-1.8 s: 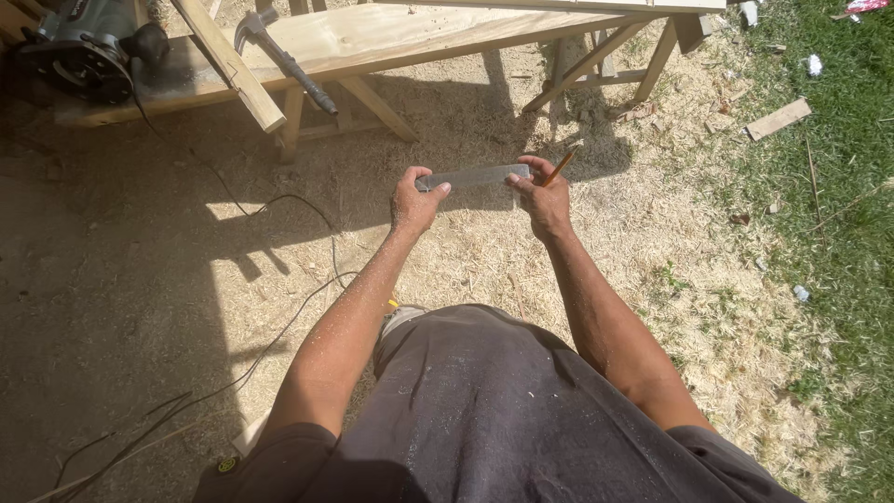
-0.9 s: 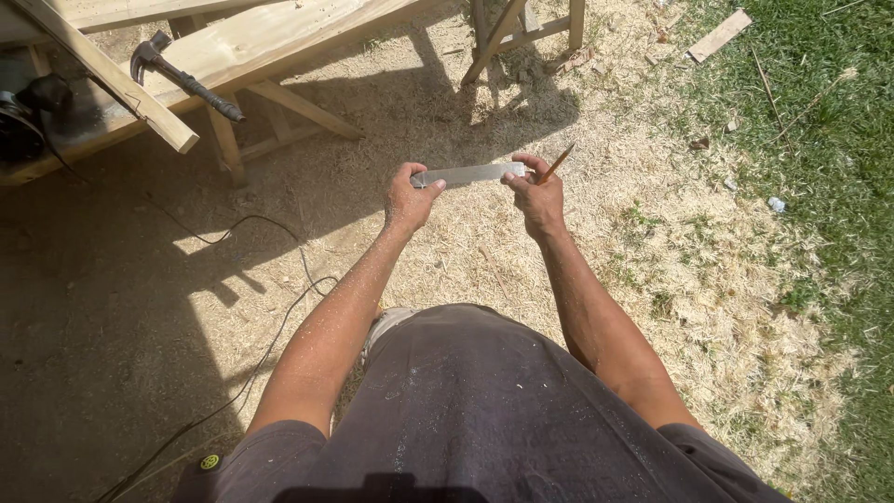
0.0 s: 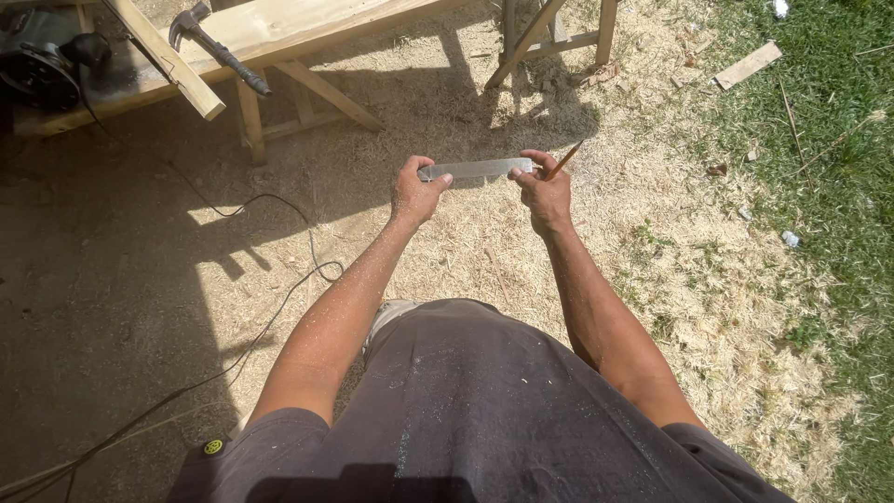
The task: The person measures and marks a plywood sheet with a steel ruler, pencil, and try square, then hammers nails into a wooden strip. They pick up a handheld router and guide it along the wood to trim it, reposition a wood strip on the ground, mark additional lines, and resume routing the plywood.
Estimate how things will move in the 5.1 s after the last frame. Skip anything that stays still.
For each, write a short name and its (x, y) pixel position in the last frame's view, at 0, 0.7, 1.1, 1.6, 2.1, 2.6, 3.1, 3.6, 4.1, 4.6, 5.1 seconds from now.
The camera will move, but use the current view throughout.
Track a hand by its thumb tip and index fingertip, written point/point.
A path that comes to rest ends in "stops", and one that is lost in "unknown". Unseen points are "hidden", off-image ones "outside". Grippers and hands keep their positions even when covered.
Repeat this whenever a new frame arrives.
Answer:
steel try square: (476, 169) (476, 171) (471, 170) (469, 169) (464, 169) (436, 160) (327, 124) (263, 92) (264, 37) (243, 24) (246, 35)
orange pencil: (566, 159) (567, 160) (561, 160) (557, 159) (549, 159) (518, 146) (402, 96) (339, 62) (328, 9) outside (331, 9)
left hand: (450, 177)/(433, 164) (452, 179)/(433, 163) (447, 179)/(426, 164) (446, 177)/(426, 163) (441, 176)/(421, 162) (413, 164)/(383, 151) (302, 130)/(281, 126) (236, 101)/(220, 102) (214, 28)/(232, 61) (220, 12)/(218, 29) (227, 16)/(227, 35)
right hand: (512, 167)/(519, 147) (512, 168)/(518, 148) (507, 168)/(513, 148) (506, 167)/(511, 147) (499, 164)/(506, 144) (471, 154)/(476, 135) (358, 113)/(364, 98) (298, 84)/(306, 67) (291, 20)/(302, 26) outside/(300, 15) (301, 13)/(305, 32)

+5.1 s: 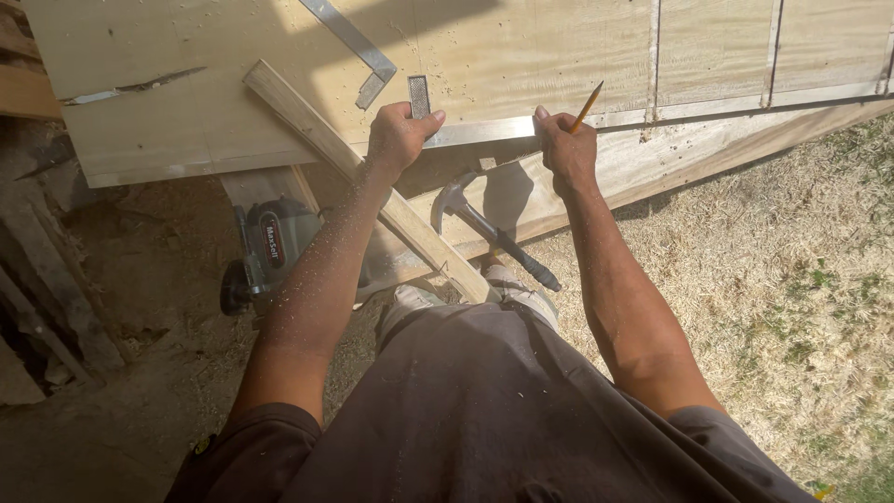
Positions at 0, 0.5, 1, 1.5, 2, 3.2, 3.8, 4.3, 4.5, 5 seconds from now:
steel try square: (461, 134) (465, 136) (467, 121) (466, 117) (466, 118) (467, 122) (473, 121) (481, 120) stops
orange pencil: (587, 108) (585, 100) (572, 88) (553, 110) (551, 116) (568, 122) (577, 128) (518, 141) stops
left hand: (441, 115)/(430, 128) (444, 119)/(429, 135) (456, 118)/(416, 104) (455, 112)/(411, 99) (454, 113)/(412, 101) (455, 116)/(420, 108) (460, 117)/(420, 105) (466, 116)/(428, 104) stops
right hand: (539, 108)/(539, 129) (538, 110)/(540, 126) (530, 99)/(534, 117) (532, 124)/(538, 104) (531, 130)/(538, 109) (532, 127)/(539, 111) (549, 106)/(532, 132) (498, 128)/(508, 128) stops

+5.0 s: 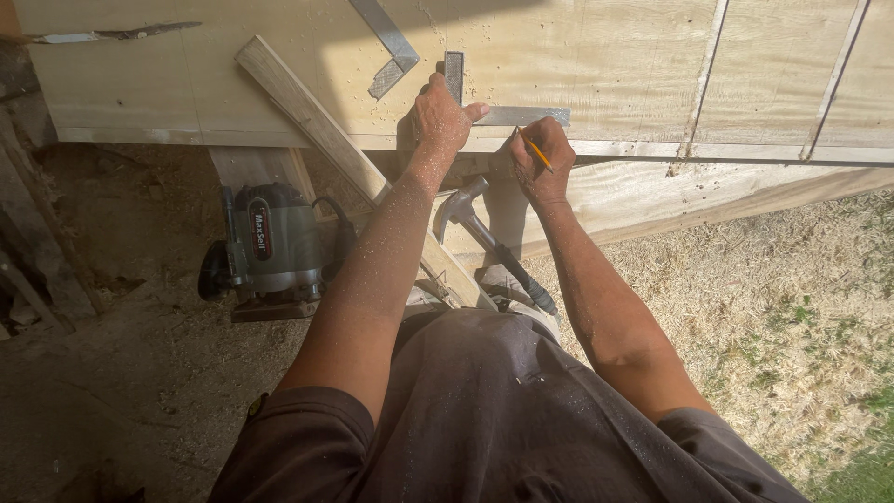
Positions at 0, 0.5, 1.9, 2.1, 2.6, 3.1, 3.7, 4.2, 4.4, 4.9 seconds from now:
steel try square: (501, 116) (501, 116) (502, 125) (503, 115) (511, 113) (509, 112) (509, 111) (509, 110) (510, 110) (508, 97)
orange pencil: (536, 151) (536, 148) (537, 150) (537, 146) (546, 148) (544, 146) (571, 135) (531, 151) (533, 154) (536, 111)
left hand: (486, 108)/(448, 90) (485, 109)/(447, 92) (470, 174)/(463, 122) (478, 178)/(486, 103) (463, 175)/(516, 106) (456, 174)/(508, 105) (463, 167)/(509, 100) stops
right hand: (517, 131)/(529, 136) (516, 132)/(528, 136) (508, 144)/(513, 148) (506, 136)/(508, 147) (513, 136)/(512, 148) (506, 136)/(510, 150) (551, 124)/(535, 141) (524, 145)/(525, 128) (526, 147)/(525, 131) (527, 108)/(529, 88)

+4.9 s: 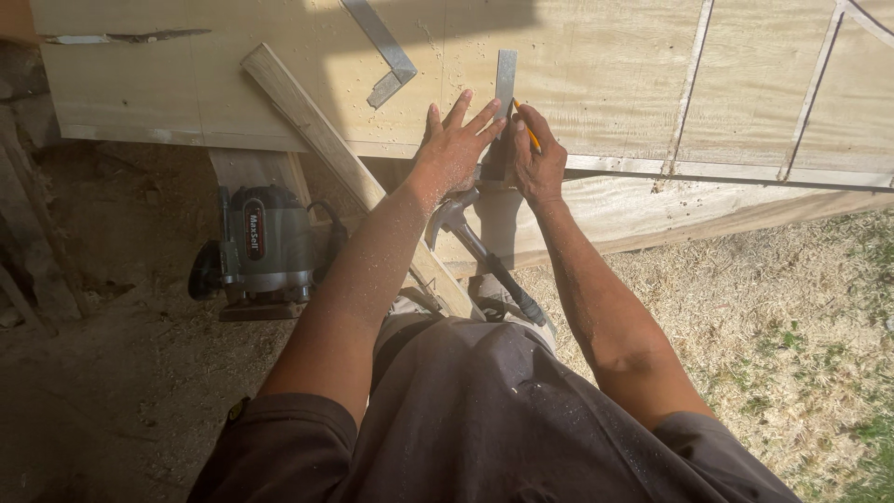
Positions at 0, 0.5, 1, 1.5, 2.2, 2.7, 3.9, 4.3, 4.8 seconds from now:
steel try square: (501, 112) (501, 112) (500, 128) (439, 108) (209, 35) (223, 42) stops
orange pencil: (528, 126) (528, 83) (515, 205) (498, 157) (322, 35) (322, 45) stops
claw hammer: (486, 258) (486, 258) (486, 258) (486, 258) (486, 258) (479, 205) (572, 180) (569, 181) (568, 187)
wooden strip with nails: (358, 182) (358, 182) (358, 182) (358, 182) (358, 182) (340, 152) (491, 113) (484, 97) (490, 99)
left hand: (461, 176)/(501, 123) (463, 169)/(485, 137) (460, 169)/(500, 116) (427, 156)/(431, 139) (298, 101)/(273, 70) (418, 170)/(352, 148) (503, 171)/(452, 151) (492, 175)/(458, 157) (497, 166)/(464, 154)
right hand: (520, 125)/(523, 107) (520, 80)/(527, 59) (507, 197)/(506, 186) (484, 166)/(495, 165) (367, 68)/(391, 36) (474, 189)/(508, 175) (563, 179)/(576, 181) (565, 155)/(564, 162) (566, 158)/(562, 169)

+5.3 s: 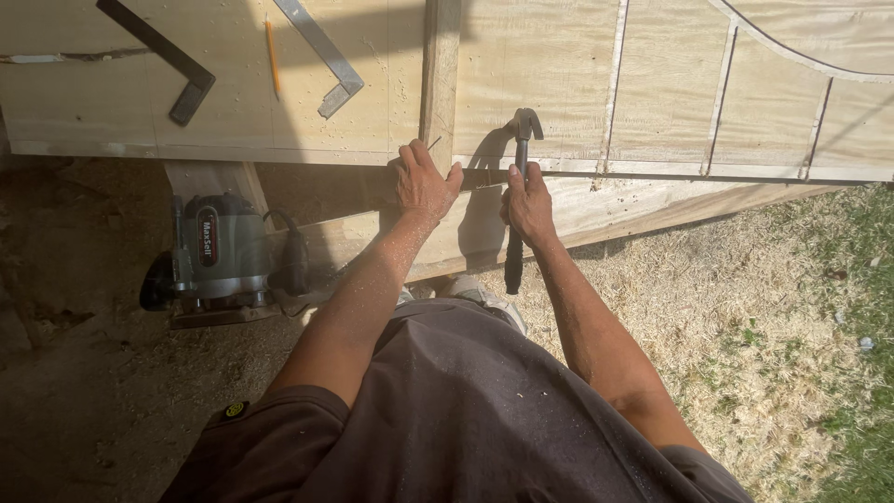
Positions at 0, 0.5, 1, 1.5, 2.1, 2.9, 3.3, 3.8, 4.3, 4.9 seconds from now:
claw hammer: (520, 193) (520, 194) (526, 193) (533, 191) stops
right hand: (513, 167)/(513, 179) (508, 169)/(512, 180) (511, 169)/(515, 179) (520, 162)/(517, 176) (518, 173)/(522, 188) stops

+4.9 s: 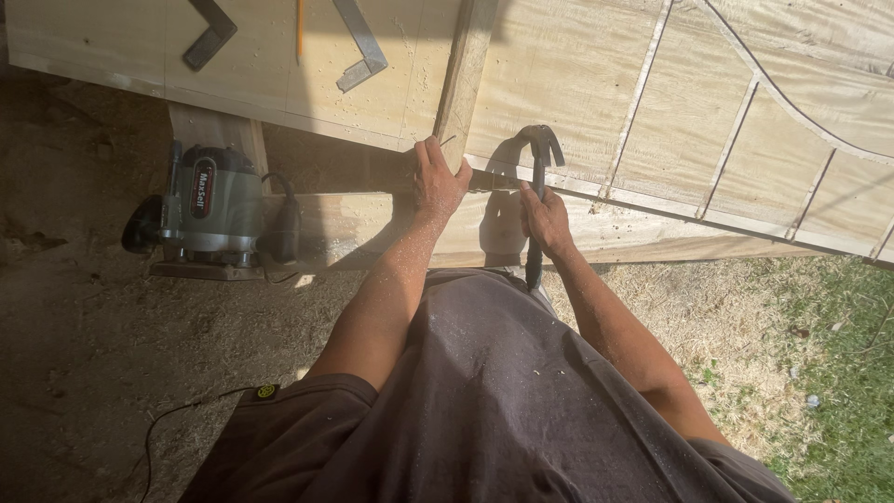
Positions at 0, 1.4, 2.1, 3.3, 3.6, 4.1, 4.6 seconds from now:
claw hammer: (538, 203) (538, 200) (534, 196) (502, 175) (518, 186) (530, 193) (526, 204)
wooden strip with nails: (460, 95) (462, 93) (464, 87) (472, 70) (469, 68) (462, 98) (462, 100)
left hand: (465, 161)/(435, 138) (467, 160)/(434, 136) (469, 165)/(436, 134) (475, 156)/(441, 132) (470, 168)/(437, 141) (491, 75)/(451, 34) (482, 87)/(450, 42)
right hand: (525, 183)/(524, 202) (522, 185)/(524, 202) (534, 180)/(528, 201) (502, 173)/(502, 186) (523, 186)/(516, 194) (532, 175)/(525, 204) (526, 185)/(519, 209)

